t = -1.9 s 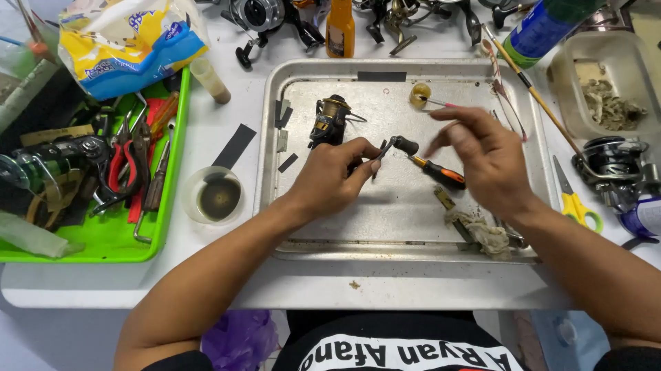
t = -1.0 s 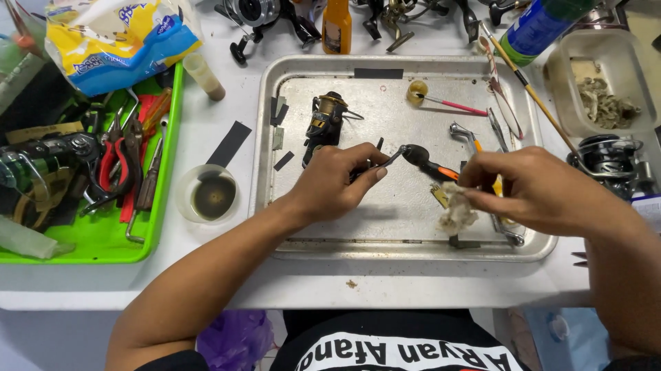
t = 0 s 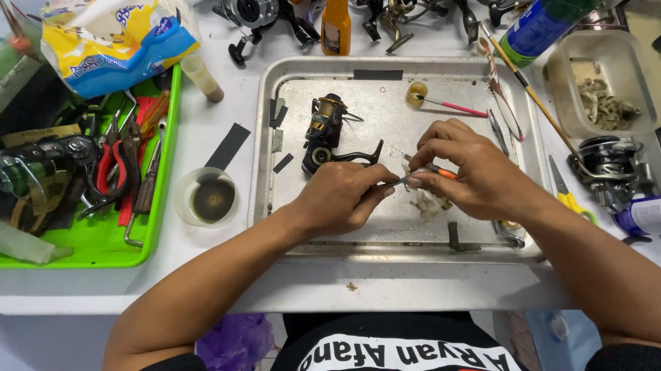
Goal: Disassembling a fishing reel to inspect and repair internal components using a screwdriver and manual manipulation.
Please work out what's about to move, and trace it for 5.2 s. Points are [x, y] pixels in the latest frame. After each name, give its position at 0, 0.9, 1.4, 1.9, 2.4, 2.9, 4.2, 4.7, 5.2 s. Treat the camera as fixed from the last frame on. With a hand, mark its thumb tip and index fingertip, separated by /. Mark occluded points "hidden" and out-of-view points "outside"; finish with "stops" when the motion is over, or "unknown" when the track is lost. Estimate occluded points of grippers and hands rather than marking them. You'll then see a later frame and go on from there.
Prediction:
reel crank handle with black knob: [399, 181] [399, 181] [400, 195] [402, 181] [399, 172] [397, 165] [394, 163] [389, 156] [389, 158]
crumpled dirty tissue: [427, 201] [419, 191] [423, 207] [426, 195] [464, 235] [454, 238] stops
left hand: [391, 192]/[395, 183] [387, 181]/[388, 181] [390, 199]/[392, 197] [391, 189]/[393, 187] [386, 182]/[391, 178] [386, 179]/[390, 170] [384, 175]/[386, 170] [378, 169]/[379, 166] [379, 170]/[378, 168]
right hand: [412, 185]/[413, 173] [413, 164]/[414, 162] [419, 213]/[412, 194] [425, 179]/[429, 177] [460, 227]/[460, 205] [448, 200]/[450, 185] [456, 142]/[455, 126] [458, 140]/[449, 117] [440, 152]/[423, 124]

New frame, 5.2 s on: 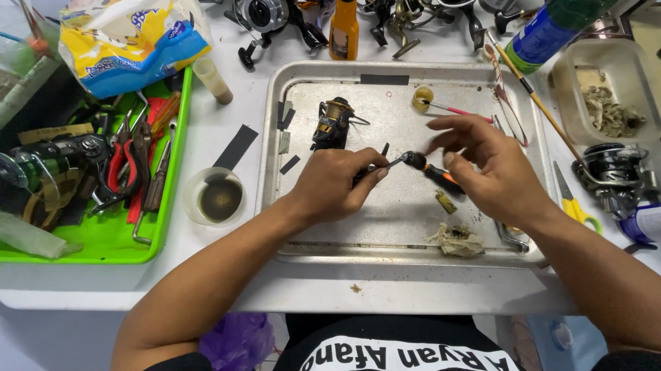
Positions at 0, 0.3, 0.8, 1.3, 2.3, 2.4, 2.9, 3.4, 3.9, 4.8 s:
reel crank handle with black knob: [395, 162] [395, 160] [393, 157] [392, 155] [385, 148] [386, 148] [389, 152] [390, 153] [393, 156] [387, 150]
left hand: [384, 174]/[383, 171] [384, 172]/[384, 170] [382, 170]/[384, 168] [381, 170]/[385, 166] [376, 159]/[379, 157] [376, 159]/[380, 156] [379, 162]/[383, 161] [379, 166]/[382, 164] [382, 169]/[382, 167] [377, 161]/[381, 159]
right hand: [445, 156]/[429, 128] [456, 155]/[437, 120] [459, 153]/[454, 135] [449, 161]/[442, 108] [435, 183]/[426, 176] [438, 174]/[430, 166] [450, 155]/[441, 127] [447, 155]/[442, 138] [446, 160]/[445, 141] [447, 160]/[434, 153]

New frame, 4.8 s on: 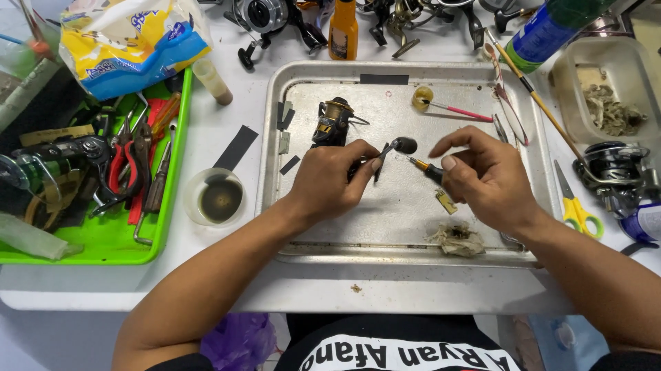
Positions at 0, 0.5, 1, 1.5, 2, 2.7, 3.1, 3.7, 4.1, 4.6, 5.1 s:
reel crank handle with black knob: [386, 150] [389, 154] [383, 143] [386, 150] [388, 151] [397, 165] [400, 180] [400, 172] [399, 170] [403, 175] [407, 192]
crumpled dirty tissue: [459, 240] [459, 240] [459, 240] [459, 240] [459, 240] [459, 240] [459, 240] [459, 240] [459, 240] [456, 242] [440, 163]
left hand: [376, 162]/[380, 159] [379, 165]/[383, 162] [375, 156]/[377, 155] [376, 161]/[381, 159] [377, 161]/[380, 160] [384, 172]/[386, 171] [388, 185]/[392, 180] [390, 183]/[396, 179] [390, 182]/[392, 178] [392, 188]/[396, 181] [396, 202]/[400, 196]
right hand: [447, 160]/[434, 153] [441, 153]/[428, 133] [418, 190]/[412, 192] [438, 155]/[428, 142] [452, 151]/[454, 144] [420, 175]/[417, 133] [410, 185]/[406, 171] [424, 184]/[420, 165] [427, 184]/[421, 168] [456, 242]/[469, 241] [455, 180]/[450, 160]

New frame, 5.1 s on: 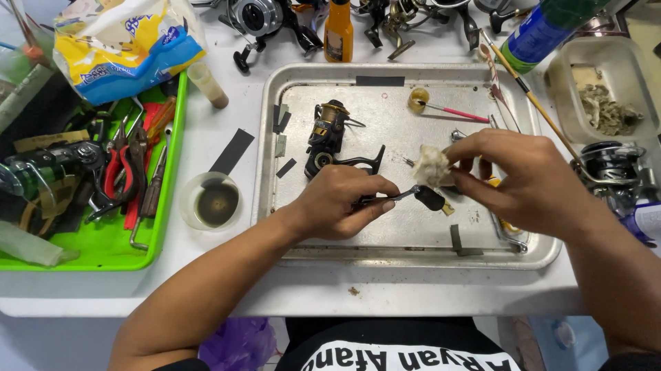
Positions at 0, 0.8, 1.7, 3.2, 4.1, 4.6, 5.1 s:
reel crank handle with black knob: [403, 195] [404, 193] [407, 194] [405, 186] [405, 180] [401, 184] [401, 168]
crumpled dirty tissue: [433, 167] [407, 194] [408, 190] [405, 185] [472, 242] stops
left hand: [392, 205]/[396, 199] [390, 197]/[392, 198] [393, 198]/[392, 194] [392, 188]/[392, 190] [394, 189]/[394, 183] [395, 185]/[394, 154] [331, 99]/[324, 114]
right hand: [451, 182]/[445, 162] [417, 196]/[414, 188] [419, 196]/[421, 191] [420, 185]/[412, 180] [441, 199]/[440, 165] [418, 180]/[415, 172] [426, 164]/[422, 163]

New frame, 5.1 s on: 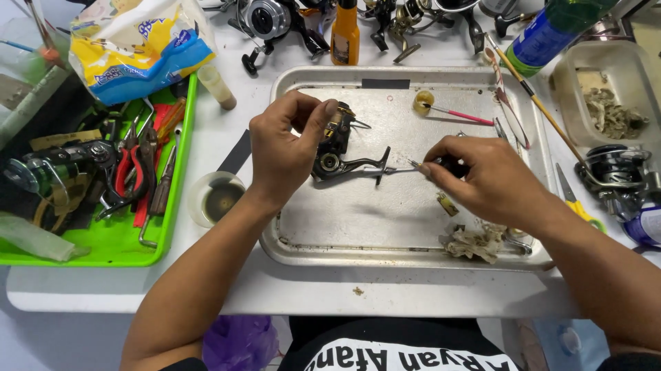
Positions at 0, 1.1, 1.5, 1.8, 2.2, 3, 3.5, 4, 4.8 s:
reel crank handle with black knob: [405, 169] [584, 124] [552, 102] [464, 44] [432, 46] [416, 58] stops
black and gold spinning reel: [334, 142] [334, 142] [334, 142] [334, 142] [334, 142] [334, 142] [334, 142] [342, 140] [380, 174]
left hand: [337, 101]/[331, 116] [361, 136]/[318, 80] [360, 149]/[321, 83] [358, 153]/[318, 84] [354, 152]/[318, 88] [360, 341]/[320, 330] [419, 348]/[404, 336] [350, 160]/[329, 122] [383, 199]/[391, 147]
right hand: [430, 166]/[426, 165] [596, 127]/[615, 130] [567, 97]/[580, 97] [467, 45]/[488, 42] [462, 46]/[468, 59] [422, 93]/[428, 67] [368, 134]/[362, 128] [368, 142]/[365, 143] [420, 178]/[422, 163]

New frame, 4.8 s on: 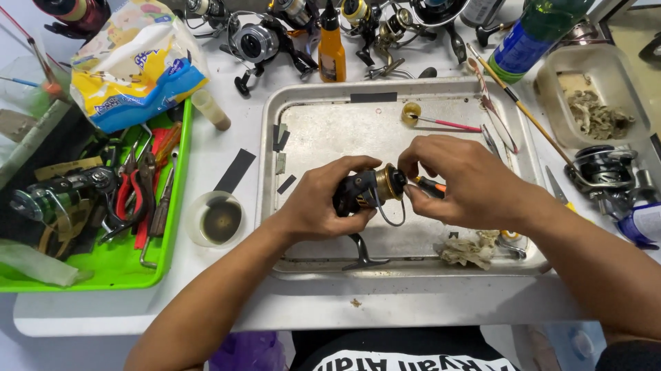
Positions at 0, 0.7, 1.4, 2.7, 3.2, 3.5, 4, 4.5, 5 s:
black and gold spinning reel: [367, 190] [364, 198] [358, 209] [360, 197] [359, 195] [365, 202] [367, 202] [359, 197] [360, 200]
left hand: [373, 212]/[378, 162] [373, 222]/[375, 177] [371, 228]/[371, 206] [370, 221]/[369, 175] [372, 218]/[369, 185] [369, 219]/[379, 178] [370, 223]/[374, 179] [369, 215]/[367, 191] [370, 219]/[367, 195]
right hand: [408, 190]/[409, 175] [403, 206]/[407, 195] [399, 200]/[407, 212] [396, 200]/[410, 195] [392, 197]/[401, 188] [404, 200]/[414, 205] [406, 205]/[414, 204] [391, 192]/[406, 188] [412, 187]/[400, 199]

